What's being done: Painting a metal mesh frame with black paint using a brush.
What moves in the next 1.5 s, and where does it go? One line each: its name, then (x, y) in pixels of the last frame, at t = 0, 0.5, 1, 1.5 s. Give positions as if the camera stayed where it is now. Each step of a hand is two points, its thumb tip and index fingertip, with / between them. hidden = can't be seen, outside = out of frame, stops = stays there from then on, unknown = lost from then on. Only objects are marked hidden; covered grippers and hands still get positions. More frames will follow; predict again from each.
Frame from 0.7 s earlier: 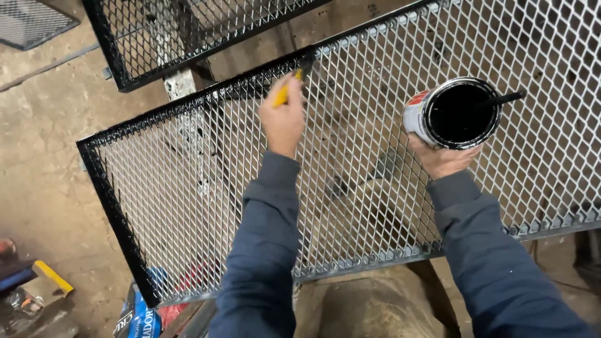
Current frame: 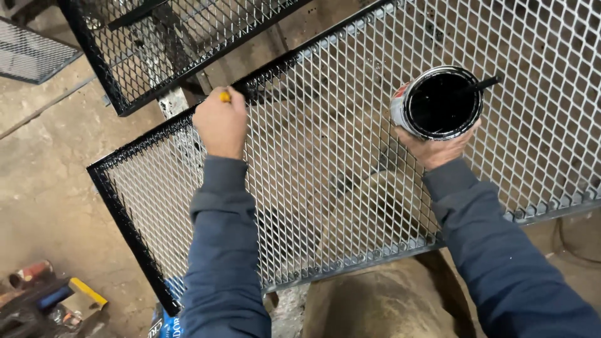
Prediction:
yellow-handled paintbrush: (229, 97) (219, 95) (379, 85) (440, 89)
open can of black paint: (439, 103) (438, 99) (425, 101) (416, 101)
left hand: (235, 83)/(234, 90) (225, 82)/(222, 87) (371, 91)/(361, 74) (448, 95)/(446, 82)
right hand: (395, 128)/(466, 111) (396, 127)/(455, 94) (392, 124)/(458, 83) (389, 127)/(457, 81)

